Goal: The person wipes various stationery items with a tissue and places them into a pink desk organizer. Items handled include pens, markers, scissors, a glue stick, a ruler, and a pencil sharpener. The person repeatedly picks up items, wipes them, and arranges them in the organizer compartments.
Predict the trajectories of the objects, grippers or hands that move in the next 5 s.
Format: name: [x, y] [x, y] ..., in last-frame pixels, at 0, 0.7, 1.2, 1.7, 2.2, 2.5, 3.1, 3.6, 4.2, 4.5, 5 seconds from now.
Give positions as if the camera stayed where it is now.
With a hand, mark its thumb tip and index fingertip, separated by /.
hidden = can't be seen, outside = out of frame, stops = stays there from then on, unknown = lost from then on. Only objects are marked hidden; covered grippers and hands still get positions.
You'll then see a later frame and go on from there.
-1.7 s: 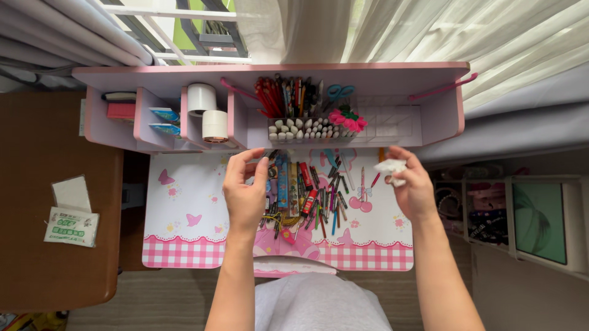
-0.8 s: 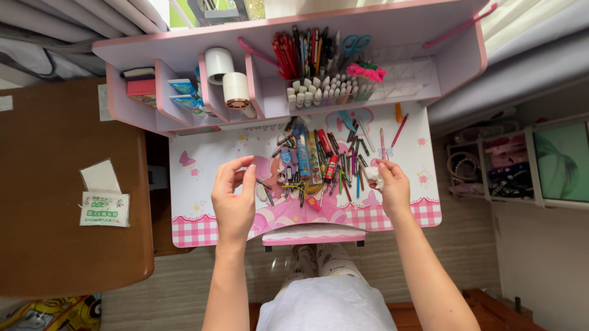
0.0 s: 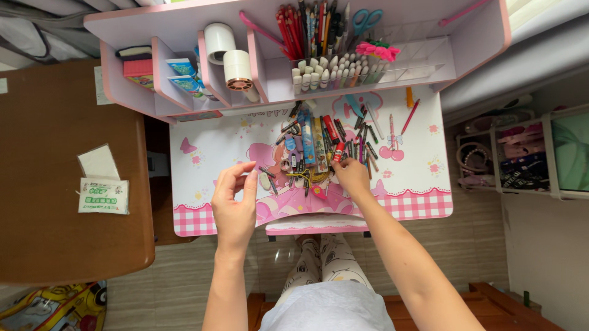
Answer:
crumpled white tissue: [355, 175] [331, 182] [335, 207] [319, 149] [354, 122] [371, 108] [367, 105] [379, 117] hidden hidden hidden
red glue stick: [338, 154] [338, 149] [306, 165] [322, 158] [291, 115] [309, 101] [338, 93] [350, 79] [328, 67] [326, 69] [325, 72]
pink flower-topped pen: [377, 51] [377, 51] [377, 51] [377, 51] [377, 51] [377, 51] [377, 51] [377, 51] [373, 51] [371, 46] [430, 8]
left hand: [255, 174]/[254, 165] [281, 181]/[280, 169] [310, 187]/[315, 180] [329, 184]/[343, 165] [301, 129]/[312, 114] [324, 115]/[330, 99] [357, 105]/[355, 88] [364, 88]/[362, 76] [340, 75]/[334, 68] stops
right hand: [333, 162]/[341, 167] [331, 163]/[331, 169] [314, 207]/[312, 194] [342, 173]/[328, 147] [344, 173]/[323, 148] [382, 126]/[367, 102] [371, 105]/[354, 87] [378, 106]/[359, 103] [378, 52]/[389, 26] [384, 38]/[384, 27] outside

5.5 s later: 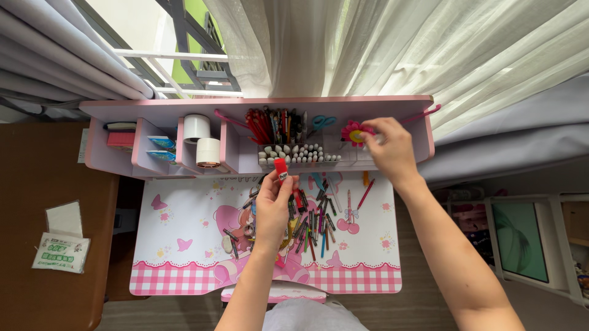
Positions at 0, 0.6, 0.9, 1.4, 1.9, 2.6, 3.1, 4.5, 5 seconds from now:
crumpled white tissue: hidden [342, 189] [346, 178] [334, 135] hidden hidden hidden [277, 241] [254, 271]
red glue stick: [282, 169] [317, 190] [318, 180] [320, 128] [319, 132] [318, 137] stops
red glue stick: [298, 200] [298, 200] [298, 200] [298, 200] [298, 200] [298, 200] [298, 200] [260, 217] [237, 237]
left hand: [289, 179]/[286, 168] [323, 200]/[320, 181] [314, 194]/[305, 173] [282, 188]/[278, 175] [275, 186]/[270, 174] [265, 197]/[262, 185] [235, 216]/[234, 203] [237, 235]/[247, 225] [234, 257]/[243, 241]
right hand: [363, 134]/[363, 123] [327, 191]/[320, 172] [330, 179]/[329, 165] [326, 130]/[327, 120] [319, 138]/[320, 134] [329, 144]/[322, 134] [296, 179]/[296, 174] [262, 235]/[265, 232] [238, 267]/[238, 254]

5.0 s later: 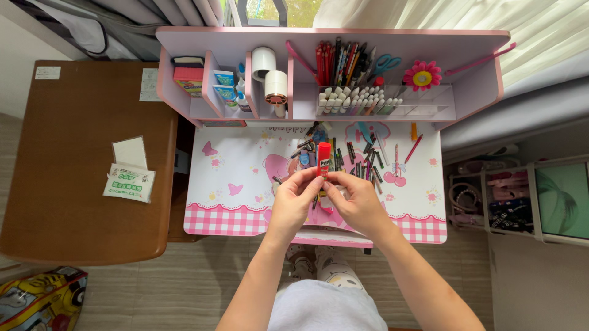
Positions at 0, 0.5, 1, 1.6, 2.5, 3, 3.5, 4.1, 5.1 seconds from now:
crumpled white tissue: [341, 192] [345, 157] [329, 172] [361, 134] [420, 97] [427, 107] [426, 66] hidden hidden
red glue stick: [324, 160] [312, 153] [345, 155] [346, 161] [372, 129] [387, 121] [407, 65] [381, 66] hidden
left hand: [319, 180]/[323, 169] [312, 177]/[311, 158] [323, 180]/[330, 174] [326, 177]/[338, 170] [359, 141]/[364, 135] [370, 136]/[371, 125] [353, 120]/[346, 110] [336, 127]/[333, 120] [325, 133]/[324, 126]
right hand: [326, 187]/[322, 178] [347, 173]/[345, 161] [333, 185]/[330, 173] [378, 138]/[363, 132] [436, 93]/[422, 87] [415, 111]/[406, 102] [414, 64]/[417, 51] [384, 60]/[391, 58] [370, 82]/[374, 80]

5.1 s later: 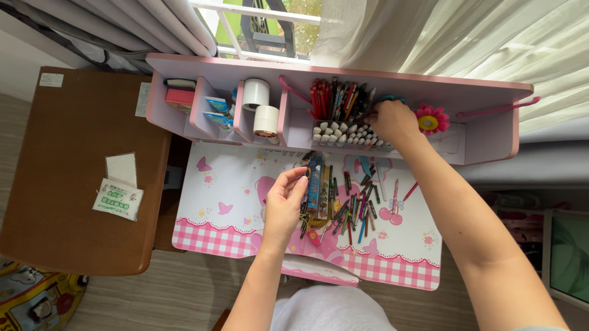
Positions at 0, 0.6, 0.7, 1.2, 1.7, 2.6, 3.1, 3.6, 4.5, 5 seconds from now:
crumpled white tissue: hidden hidden hidden hidden [392, 165] [367, 253] [367, 253] [372, 233] [375, 218] [368, 207]
left hand: [304, 180]/[306, 170] [296, 183]/[296, 173] [295, 183]/[295, 173] [288, 190]/[290, 179] [284, 203]/[286, 192] [317, 216]/[322, 201] [304, 222]/[310, 201] [314, 180]/[317, 167] [321, 167]/[327, 159] [331, 181]/[334, 172]
right hand: [368, 119]/[373, 116] [366, 121]/[376, 121] [365, 122]/[376, 122] [367, 123]/[376, 123] [390, 152]/[394, 141] [370, 237]/[366, 233] [369, 237]/[365, 234] [375, 217]/[369, 215] [379, 204]/[374, 203] [371, 209]/[373, 200]

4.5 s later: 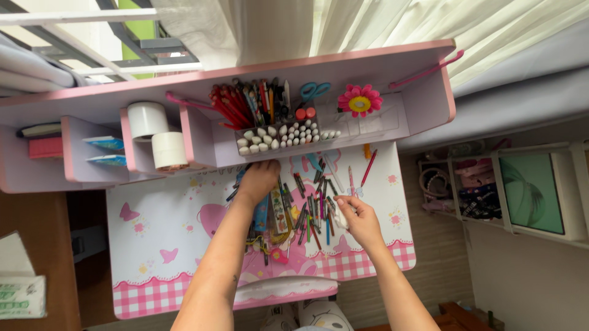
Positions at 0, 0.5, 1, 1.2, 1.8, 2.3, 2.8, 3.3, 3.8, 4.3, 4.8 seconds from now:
crumpled white tissue: [340, 217] [327, 212] [294, 240] [293, 242] [351, 217] [385, 220] [397, 217] [390, 242] [390, 249] [408, 256] [409, 189]
white and green glue stick: hidden [281, 198] [287, 205] [290, 209] [305, 226] [357, 232] [364, 227] [362, 240] [353, 245] [343, 243] [344, 214]
left hand: [270, 176]/[274, 165] [277, 200]/[278, 188] [285, 250]/[282, 234] [284, 255]/[282, 237] [279, 228]/[285, 205] [338, 230]/[345, 208] [360, 227]/[352, 208] [365, 262]/[356, 219] [365, 268]/[358, 233] [358, 261]/[347, 233] [363, 221]/[342, 201]
right hand: [340, 202]/[334, 201] [331, 215]/[331, 202] [293, 253]/[290, 231] [295, 258]/[290, 234] [354, 218]/[339, 200] [365, 214]/[347, 203] [381, 207]/[363, 194] [387, 223]/[373, 209] [390, 235]/[376, 215] [399, 227]/[375, 213] [365, 203]/[364, 187]

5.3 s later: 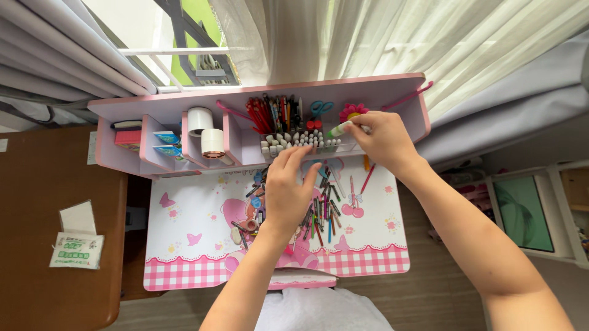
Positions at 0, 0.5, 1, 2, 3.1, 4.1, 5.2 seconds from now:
crumpled white tissue: [364, 129] hidden hidden [384, 174] hidden [357, 176] [393, 171]
orange and white marker: [366, 162] [366, 162] [366, 162] [366, 162] [338, 170] hidden [344, 155]
left hand: [316, 165]/[308, 147] [293, 171]/[287, 157] [285, 171]/[281, 158] [300, 157]/[297, 145] [309, 172]/[305, 159] [342, 173]/[346, 166] [334, 154]/[332, 147]
right hand: [345, 125]/[347, 120] [336, 128]/[339, 129] [327, 133]/[330, 132] [373, 169]/[376, 167] [342, 183]/[347, 181] [361, 179]/[358, 166] [377, 166]/[375, 162]

